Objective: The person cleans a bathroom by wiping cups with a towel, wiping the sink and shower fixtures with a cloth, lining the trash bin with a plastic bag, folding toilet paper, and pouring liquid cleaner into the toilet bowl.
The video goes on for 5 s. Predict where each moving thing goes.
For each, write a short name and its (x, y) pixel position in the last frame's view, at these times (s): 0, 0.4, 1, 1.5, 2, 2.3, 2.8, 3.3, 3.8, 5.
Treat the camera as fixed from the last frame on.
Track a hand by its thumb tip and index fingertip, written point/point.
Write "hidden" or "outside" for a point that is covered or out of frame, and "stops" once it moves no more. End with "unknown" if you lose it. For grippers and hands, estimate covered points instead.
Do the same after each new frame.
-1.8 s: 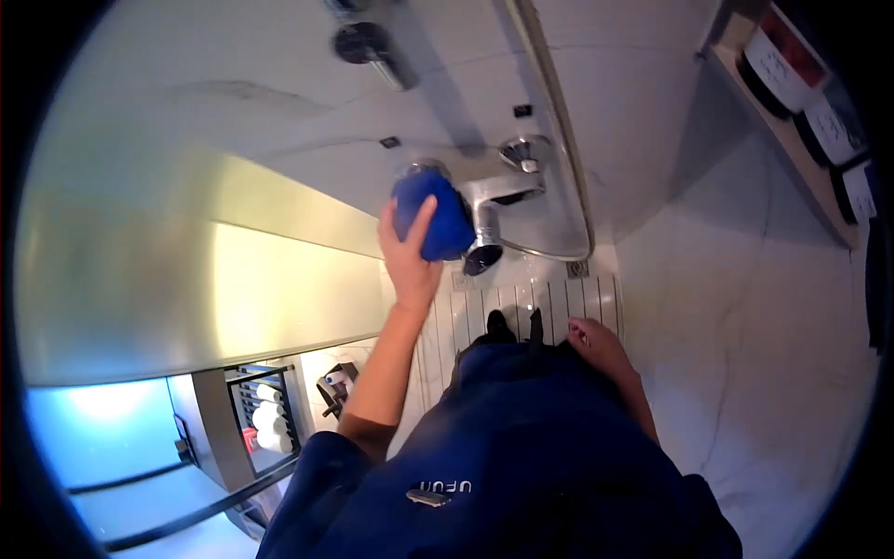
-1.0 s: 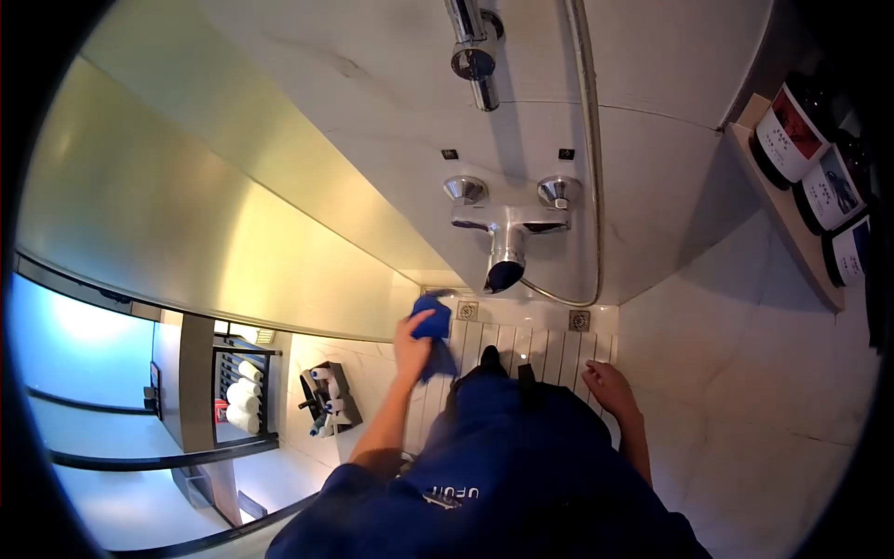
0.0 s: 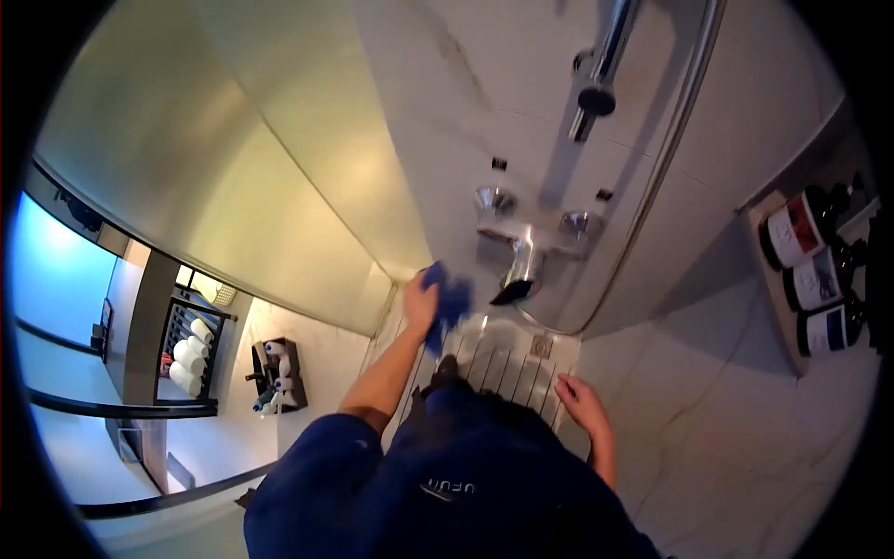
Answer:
blue cleaning cloth: (446, 300) outside hidden hidden hidden hidden hidden hidden hidden (657, 31)
left hand: (439, 280)/(438, 264) outside unknown
right hand: (559, 388)/(562, 379) (569, 377)/(572, 368) (596, 347)/(597, 340) (599, 351)/(598, 342) (620, 332)/(615, 323) (613, 334)/(609, 320) (615, 338)/(611, 327) (638, 341)/(636, 323) unknown

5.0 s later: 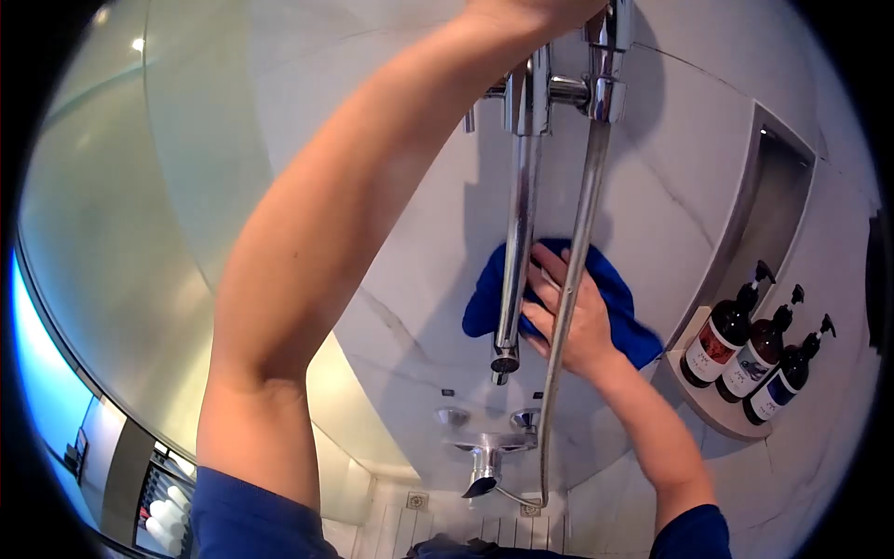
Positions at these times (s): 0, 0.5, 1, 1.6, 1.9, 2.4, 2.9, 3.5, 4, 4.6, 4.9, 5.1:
blue cleaning cloth: (562, 300) (560, 372) (556, 412) (541, 507) (502, 465) (497, 471) (473, 532) (411, 318) (530, 412) (406, 424) (403, 477) (436, 496)

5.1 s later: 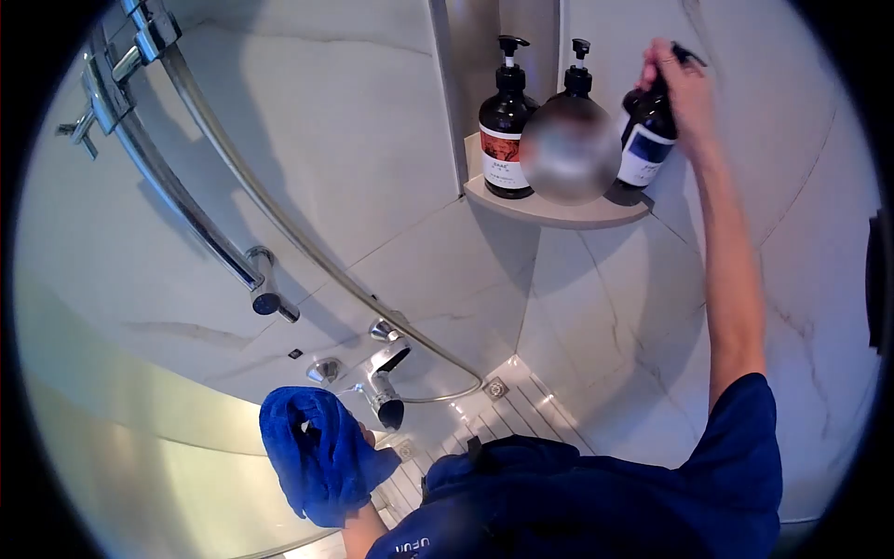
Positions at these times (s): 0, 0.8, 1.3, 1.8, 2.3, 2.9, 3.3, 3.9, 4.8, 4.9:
blue cleaning cloth: (319, 453) (600, 179) (582, 287) (452, 426) (387, 360) (337, 416) (398, 483) outside outside outside
dark pump bottle with blue label: (648, 137) (774, 171) (725, 184) (686, 169) (670, 169) (649, 170) (633, 171) hidden hidden hidden
dark pump bottle with grey-green label: (574, 134) (700, 84) (654, 123) (600, 129) (600, 129) (600, 129) (600, 129) hidden hidden hidden
left hand: (299, 437)/(325, 417) (599, 205)/(590, 150) (601, 314)/(619, 263) (451, 454)/(439, 401) (409, 371)/(393, 336) (355, 428)/(326, 407) (406, 492)/(384, 474) outside outside outside

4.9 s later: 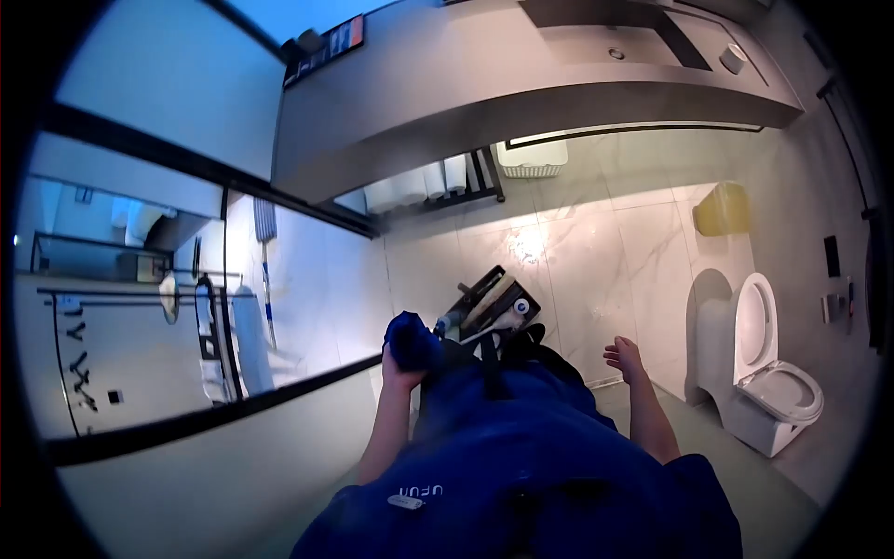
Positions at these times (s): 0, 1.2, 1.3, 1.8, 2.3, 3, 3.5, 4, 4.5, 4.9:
blue cleaning cloth: (412, 342) (544, 59) (578, 60) (702, 73) (766, 114) (794, 268) (739, 258) (712, 247) stops
black cleaning supply caddy: (490, 307) (490, 307) (490, 307) (490, 307) (490, 307) (490, 307) (490, 307) (581, 264) (656, 287) (687, 304)
teal toilet cleaner bottle: (447, 324) (447, 324) (447, 324) (447, 324) (447, 324) (447, 324) (447, 324) (447, 324) (447, 324) (681, 320)
left hand: (399, 330)/(413, 324) (550, 84)/(554, 54) (580, 84)/(587, 55) (699, 90)/(707, 68) (766, 116)/(769, 109) (797, 275)/(789, 271) (742, 266)/(735, 256) (714, 253)/(710, 244) stops
right hand: (615, 336)/(611, 337) (584, 285)/(578, 288) (590, 286)/(584, 289) (707, 248)/(698, 250) (723, 256)/(715, 255) (723, 270)/(717, 264) (677, 246)/(666, 251) (619, 272)/(615, 277) (666, 283)/(659, 288) (683, 317)/(677, 326)

